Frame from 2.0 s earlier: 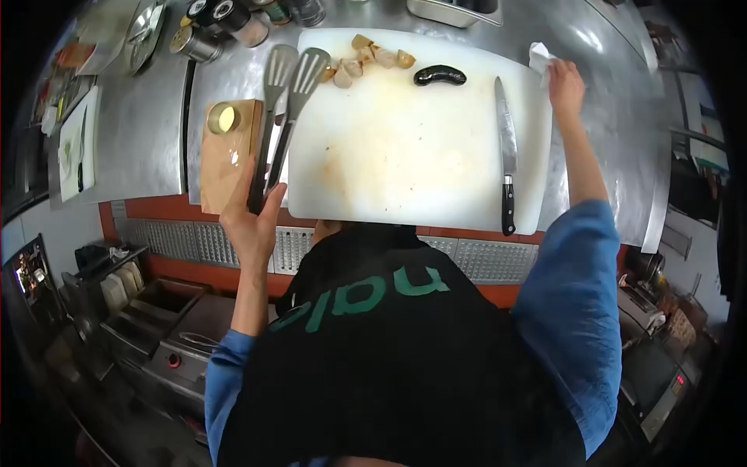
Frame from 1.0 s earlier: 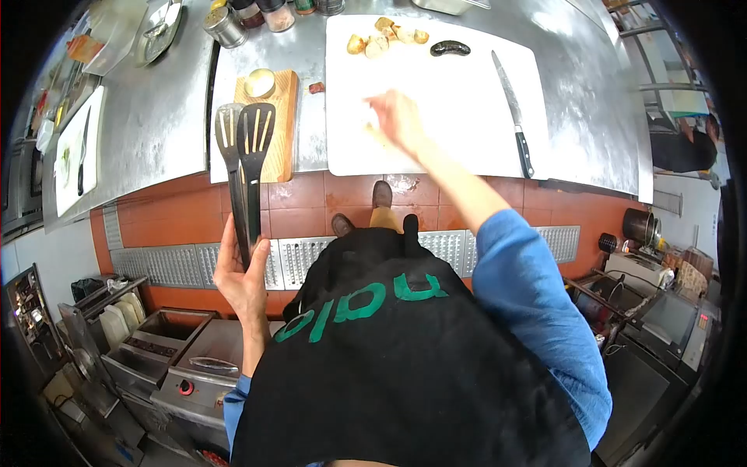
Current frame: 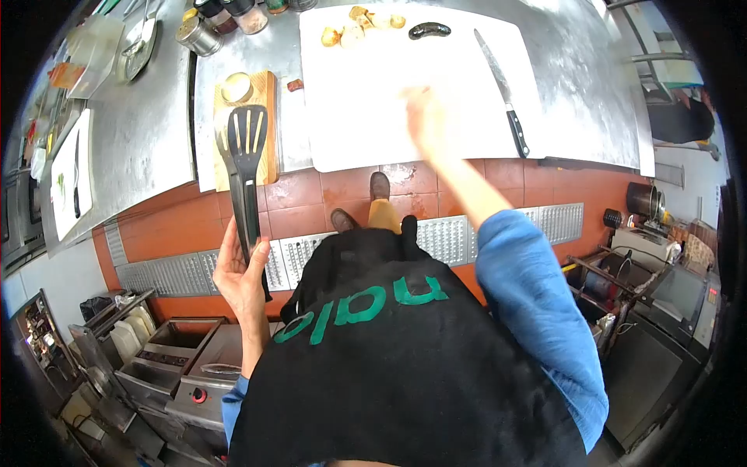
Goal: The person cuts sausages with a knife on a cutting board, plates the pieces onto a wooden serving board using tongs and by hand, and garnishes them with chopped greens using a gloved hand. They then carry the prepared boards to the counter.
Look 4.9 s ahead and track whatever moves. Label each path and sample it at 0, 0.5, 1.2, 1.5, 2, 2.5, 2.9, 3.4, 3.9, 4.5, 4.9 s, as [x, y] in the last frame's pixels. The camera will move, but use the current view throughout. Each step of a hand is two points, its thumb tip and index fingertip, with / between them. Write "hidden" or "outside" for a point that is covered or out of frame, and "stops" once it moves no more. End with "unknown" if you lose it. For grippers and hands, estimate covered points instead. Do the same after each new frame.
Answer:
slotted metal tongs: [243, 189] [243, 186] [215, 181] [375, 74] [394, 64] [391, 76] [392, 76] [383, 81] [375, 94] [379, 88] [369, 90]
crumpled white paper towel: [411, 111] [349, 189] [278, 59] stops
black-handled chef's knife: [504, 91] [504, 91] [504, 91] [504, 91] [507, 68] [473, 74] [471, 71] [447, 73] [448, 68] [441, 63] [451, 93]
dark sausage (main piece): [430, 29] [430, 29] [430, 29] [430, 29] [428, 35] [422, 35] [425, 34] [414, 40] [416, 49] [412, 50] [399, 54]
dark sausage end piece: hidden hidden hidden hidden hidden hidden hidden [432, 57] [456, 50] stops
left hand: [266, 240]/[237, 215] [265, 236]/[238, 212] [254, 223]/[223, 208] [362, 118]/[345, 71] [379, 96]/[374, 67] [387, 105]/[375, 73] [386, 103]/[376, 71] [375, 106]/[363, 81] [361, 129]/[349, 83] [363, 121]/[359, 90] [361, 124]/[347, 100]
right hand: [420, 100]/[410, 93] [350, 165]/[343, 161] [286, 57]/[272, 47] [513, 119]/[525, 94] [518, 120]/[519, 104] [499, 136]/[495, 89] [494, 124]/[483, 80] [465, 125]/[461, 82] [485, 130]/[464, 81] [467, 119]/[456, 74] [480, 149]/[471, 106]

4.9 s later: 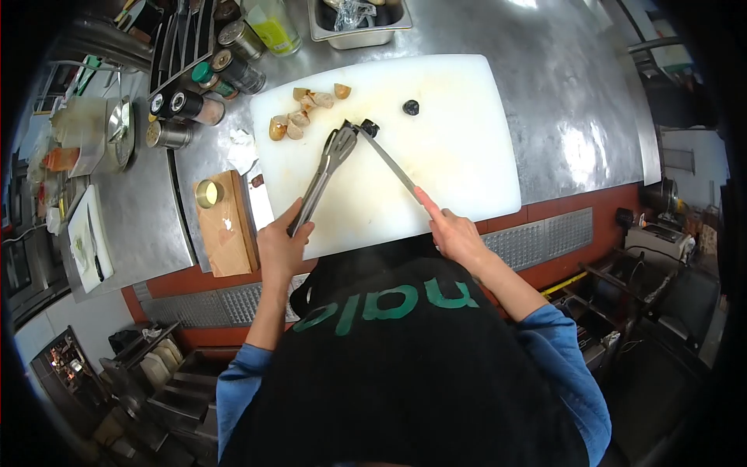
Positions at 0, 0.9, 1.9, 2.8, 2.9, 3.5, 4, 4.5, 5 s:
slotted metal tongs: [316, 187] [307, 196] [305, 201] [302, 200] [304, 196] [325, 164] [623, 312] [604, 383] [626, 339]
black-handled chef's knife: [399, 173] [371, 164] [379, 164] [368, 169] [371, 170] [471, 129] hidden hidden hidden
dark sausage (main piece): [342, 138] [339, 141] [340, 144] [334, 144] [334, 144] [362, 132] hidden hidden hidden
dark sausage slice: [369, 127] [391, 119] [391, 119] [391, 119] [391, 119] [391, 119] hidden hidden hidden
left hand: [312, 225]/[298, 201] [292, 234]/[289, 204] [295, 238]/[287, 207] [289, 239]/[284, 210] [289, 238]/[283, 209] [323, 219]/[297, 180] [633, 319]/[645, 302] [609, 338]/[616, 336] [685, 297]/[678, 301]
right hand: [438, 223]/[422, 183] [421, 213]/[389, 175] [426, 206]/[400, 170] [423, 223]/[393, 187] [417, 217]/[389, 181] [478, 178]/[477, 146] [612, 314]/[612, 315] [610, 355]/[606, 361] [626, 330]/[623, 327]

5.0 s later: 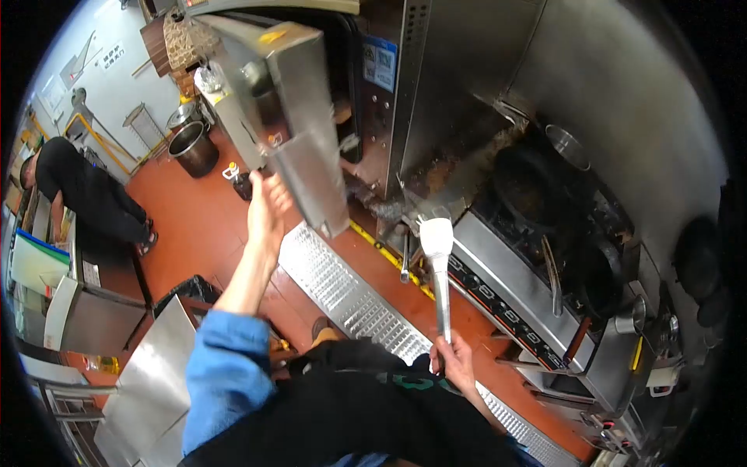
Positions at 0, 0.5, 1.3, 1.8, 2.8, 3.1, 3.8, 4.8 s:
slotted metal tongs: [441, 292] [261, 165] [325, 60] [331, 43] [347, 48] [295, 81] [310, 53] outside
steel oven door: [286, 123] [212, 130] [141, 146] [141, 146] [141, 146] [141, 146] [141, 146] hidden
dark oval pan with a waffle: hidden [304, 42] [304, 42] [311, 43] [316, 47] [289, 43] [287, 31] outside
right hand: [437, 339]/[433, 334] [268, 194]/[270, 209] [321, 60]/[321, 63] [341, 41]/[347, 42] [353, 42]/[366, 41] [298, 74]/[297, 84] [306, 58]/[305, 65] outside

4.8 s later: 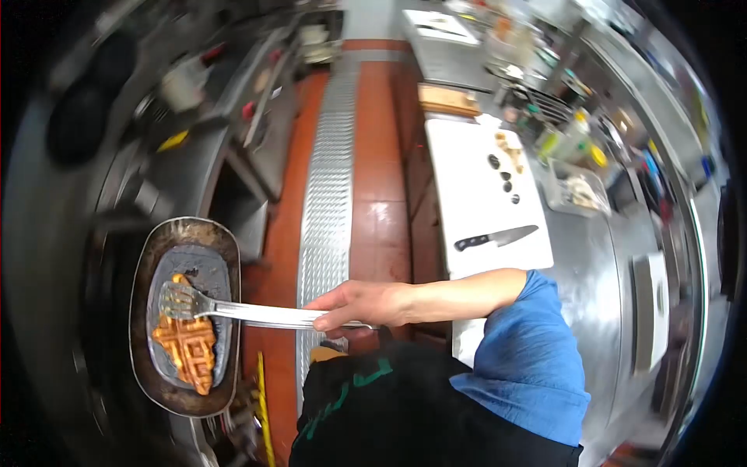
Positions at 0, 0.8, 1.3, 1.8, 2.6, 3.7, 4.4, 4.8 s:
slotted metal tongs: [263, 313] [419, 24] [473, 5] [511, 38] [451, 9] [483, 148] [478, 143] [460, 113]
dark oval pan with a waffle: [186, 318] [407, 1] outside [512, 31] hidden hidden hidden hidden
light brown sausage piece: hidden hidden hidden hidden hidden [488, 30] [492, 70] [477, 60]
left hand: [207, 466]/[211, 465] [338, 63]/[339, 66] [330, 84]/[330, 86] [358, 62]/[358, 63] [426, 22]/[428, 26] [445, 4]/outside [449, 43]/[454, 45] [416, 93]/[429, 92]
right hand: [318, 328]/[303, 328] [423, 31]/[421, 34] [472, 7]/[470, 9] [509, 38]/[507, 39] [438, 11]/[449, 17] [455, 149]/[474, 152] [453, 142]/[470, 145] [432, 109]/[450, 114]

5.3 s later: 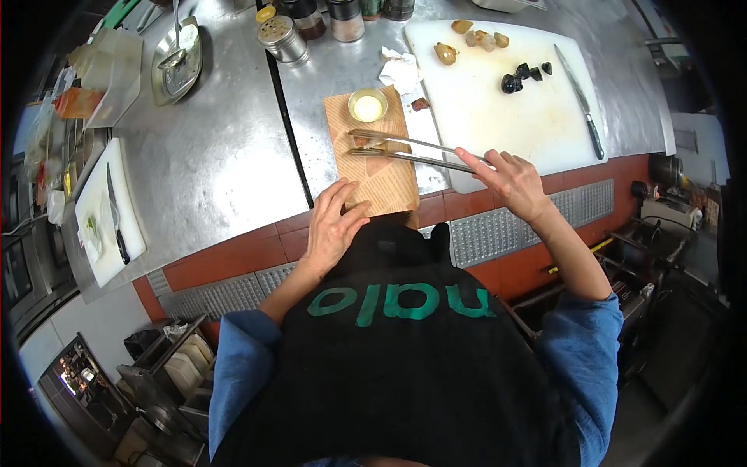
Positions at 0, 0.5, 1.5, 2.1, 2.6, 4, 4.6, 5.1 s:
slotted metal tongs: [420, 152] [492, 91] [421, 178] [533, 152] [532, 140] [540, 128] [419, 186] [523, 161]
dark sausage (main piece): [508, 85] [508, 85] [508, 85] [508, 85] [516, 85] [357, 156] stops
dark sausage slice: [517, 83] [517, 83] [517, 83] [517, 83] [517, 83] [517, 83] [370, 161] [372, 159]
golden sausage end piece: [445, 54] [445, 54] [389, 133] stops
left hand: [364, 222]/[367, 205] [365, 220]/[366, 205] [364, 222]/[369, 205] [367, 221]/[368, 205] [368, 221]/[369, 205] [362, 182]/[352, 181] [354, 185]/[341, 186] [359, 191]/[342, 171]
right hand: [483, 175]/[461, 149] [511, 150]/[521, 113] [433, 237]/[452, 204] [522, 199]/[548, 180] [533, 187]/[550, 165] [540, 184]/[559, 157] [484, 224]/[472, 201] [529, 201]/[540, 172]

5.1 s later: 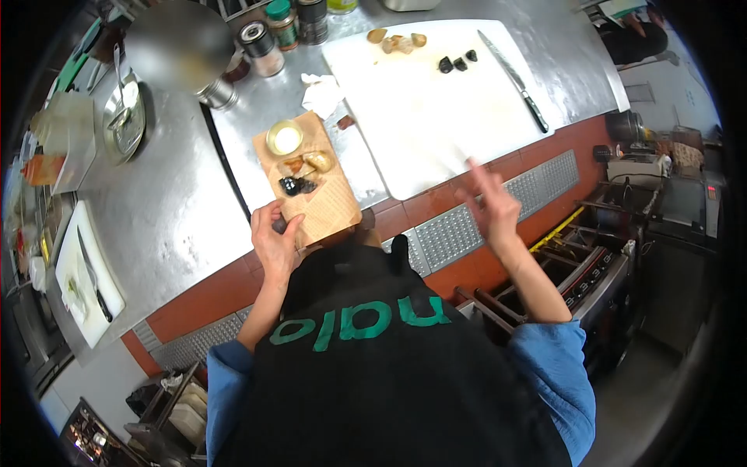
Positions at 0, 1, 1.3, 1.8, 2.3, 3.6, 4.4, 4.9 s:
slotted metal tongs: [453, 154] [374, 200] [377, 205] [451, 70] [405, 132] [477, 96] [435, 81] [386, 195]
dark sausage slice: [445, 64] [326, 186] stops
light brown sausage piece: [418, 40] [418, 40] [418, 40] [418, 40] [355, 102] [296, 211] [296, 203] [296, 203]
pale sausage piece: [404, 44] [404, 44] [404, 44] [404, 44] [404, 44] [404, 44] [404, 44] [328, 176]
left hand: [300, 219]/[281, 203] [300, 223]/[281, 207] [300, 224]/[281, 208] [300, 224]/[280, 210] [298, 226]/[280, 215] [296, 224]/[283, 220] stops
right hand: [469, 193]/[472, 160] [427, 227]/[416, 203] [429, 234]/[421, 208] [463, 110]/[474, 88] [453, 187]/[449, 155] [489, 137]/[499, 109] [447, 121]/[459, 98] [442, 227]/[433, 202]

